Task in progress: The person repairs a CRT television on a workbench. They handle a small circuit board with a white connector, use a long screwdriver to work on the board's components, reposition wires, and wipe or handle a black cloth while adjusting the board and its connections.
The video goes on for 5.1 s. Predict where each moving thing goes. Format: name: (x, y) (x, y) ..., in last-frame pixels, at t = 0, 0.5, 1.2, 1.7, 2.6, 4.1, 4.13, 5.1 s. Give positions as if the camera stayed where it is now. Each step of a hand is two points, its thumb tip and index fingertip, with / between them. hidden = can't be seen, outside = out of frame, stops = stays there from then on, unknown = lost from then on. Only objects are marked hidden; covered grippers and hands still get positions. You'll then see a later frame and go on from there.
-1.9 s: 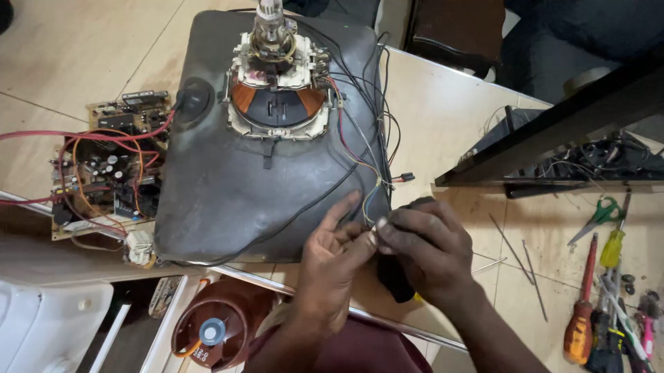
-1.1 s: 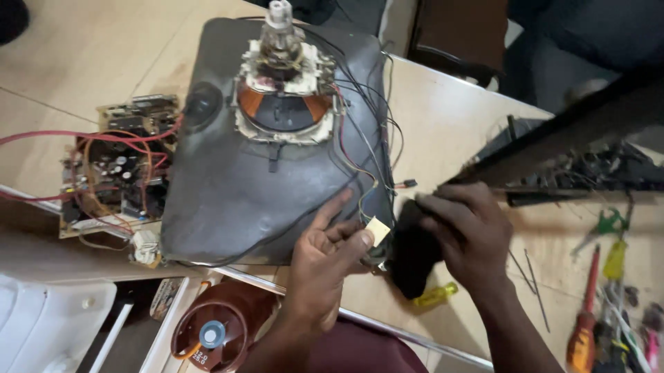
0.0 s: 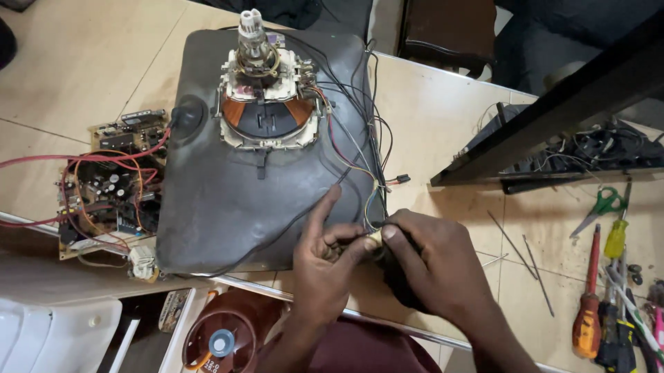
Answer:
black cloth: (400, 280) (379, 230) (373, 227) (379, 224) (410, 261) (522, 244) (518, 245) hidden
cream plug with coloured wires: (376, 238) (353, 231) hidden hidden (365, 239) (328, 255) (328, 255) hidden
left hand: (370, 245)/(334, 191) (351, 235)/(356, 210) (358, 243)/(364, 215) (356, 241)/(367, 221) (353, 234)/(384, 230) (317, 234)/(350, 238) (316, 234)/(352, 238) (269, 300)/(274, 269)
right hand: (389, 232)/(390, 242) (369, 255)/(359, 212) (379, 248)/(360, 225) (367, 253)/(362, 218) (397, 276)/(401, 258) (570, 237)/(587, 228) (560, 239)/(577, 229) (379, 219)/(394, 183)

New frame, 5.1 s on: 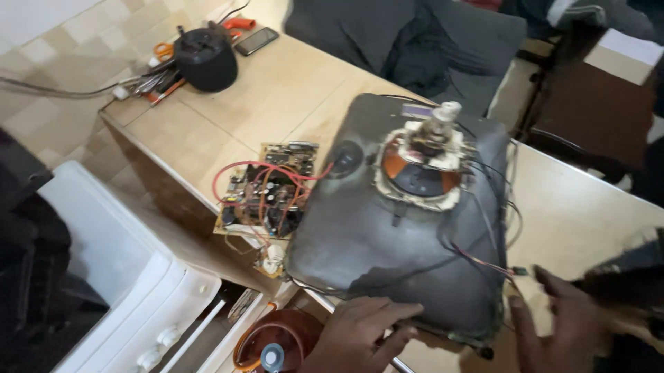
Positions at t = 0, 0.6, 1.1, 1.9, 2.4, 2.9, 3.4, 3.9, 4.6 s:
left hand: (411, 336)/(416, 309) (213, 221)/(220, 211) (357, 254)/(347, 208) (379, 265)/(364, 219) (387, 287)/(360, 240) (413, 273)/(393, 234) (436, 289)/(413, 248) (432, 286)/(408, 244) (430, 289)/(408, 248)
right hand: (516, 305)/(543, 275) (425, 250)/(435, 235) (371, 242)/(369, 226) (416, 321)/(457, 282) (448, 362)/(469, 303) (483, 353)/(507, 309) (479, 372)/(522, 331) outside/(519, 327) outside

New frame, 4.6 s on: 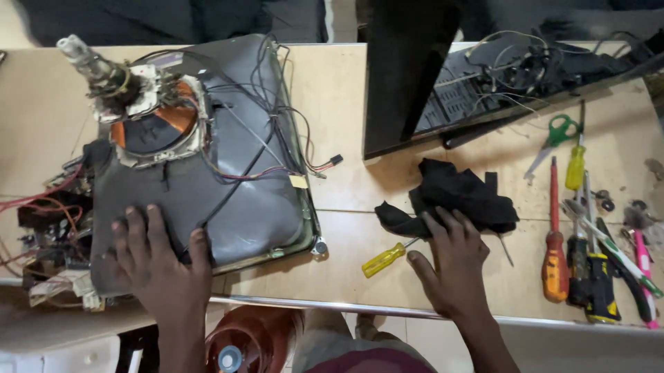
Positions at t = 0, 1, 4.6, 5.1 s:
right hand: (409, 257)/(425, 216) (548, 243)/(592, 247) (437, 251)/(429, 239) (530, 253)/(537, 233)

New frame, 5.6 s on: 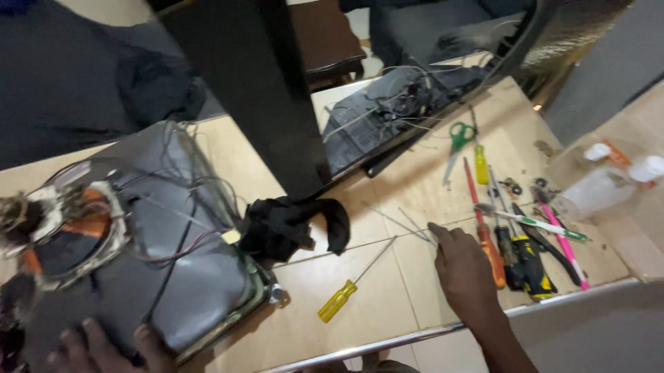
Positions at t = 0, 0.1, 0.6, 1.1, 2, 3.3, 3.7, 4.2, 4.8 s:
thin metal rod tool: (417, 226) (418, 228) hidden hidden hidden outside outside outside outside
left hand: (145, 329)/(92, 323) (145, 321)/(96, 319) (148, 320)/(71, 336) outside outside outside outside outside outside
right hand: (441, 252)/(432, 227) (440, 256)/(433, 224) (481, 226)/(481, 237) (371, 198)/(373, 204) (191, 321)/(210, 327) outside/(178, 350) (215, 347)/(209, 318) (165, 342)/(158, 319) (143, 347)/(141, 329)

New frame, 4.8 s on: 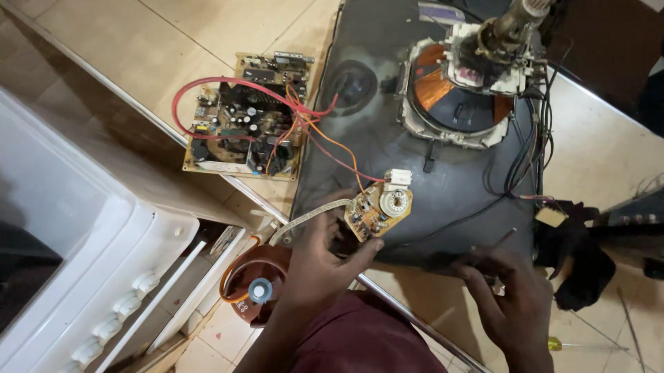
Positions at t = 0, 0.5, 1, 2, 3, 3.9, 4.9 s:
thin metal rod tool: (500, 243) (514, 320) (518, 297) (511, 286) (473, 252) (436, 280) (445, 262)
left hand: (377, 249)/(352, 196) (371, 247)/(353, 193) (375, 244)/(359, 190) (372, 251)/(353, 211) (371, 249)/(355, 191) (364, 250)/(346, 196) (364, 254)/(345, 202)
right hand: (464, 271)/(477, 258) (455, 287)/(475, 285) (467, 274)/(467, 260) (462, 271)/(458, 254) (433, 239)/(446, 239) (407, 262)/(419, 263) (407, 242)/(426, 249)

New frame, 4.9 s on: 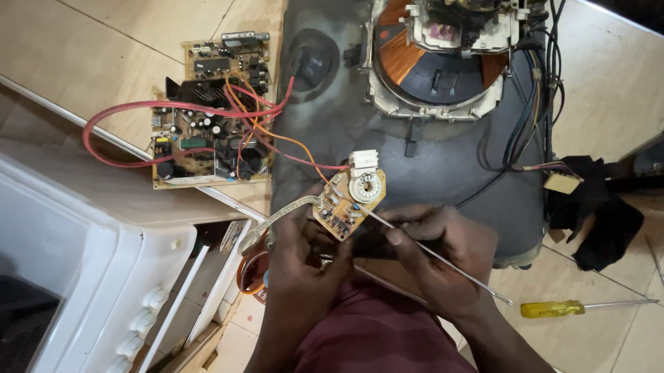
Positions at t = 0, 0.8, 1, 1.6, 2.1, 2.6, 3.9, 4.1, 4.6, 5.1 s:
thin metal rod tool: (438, 256) (439, 256) (440, 256) (435, 270) (461, 255) (455, 265) (445, 253) (441, 264) (435, 257) (428, 251)
left hand: (350, 252)/(320, 197) (350, 253)/(318, 205) (348, 253)/(320, 203) (356, 254)/(325, 205) (360, 249)/(322, 202) (366, 252)/(325, 207) (359, 255)/(319, 204) (357, 255)/(316, 201) (354, 256)/(318, 205) (352, 257)/(317, 213)
right hand: (392, 238)/(414, 243) (391, 238)/(414, 246) (391, 239)/(413, 241) (387, 246)/(402, 246) (416, 244)/(434, 231) (435, 263)/(435, 256) (438, 255)/(444, 250) (432, 267)/(446, 267) (421, 260)/(426, 253) (422, 254)/(428, 250)

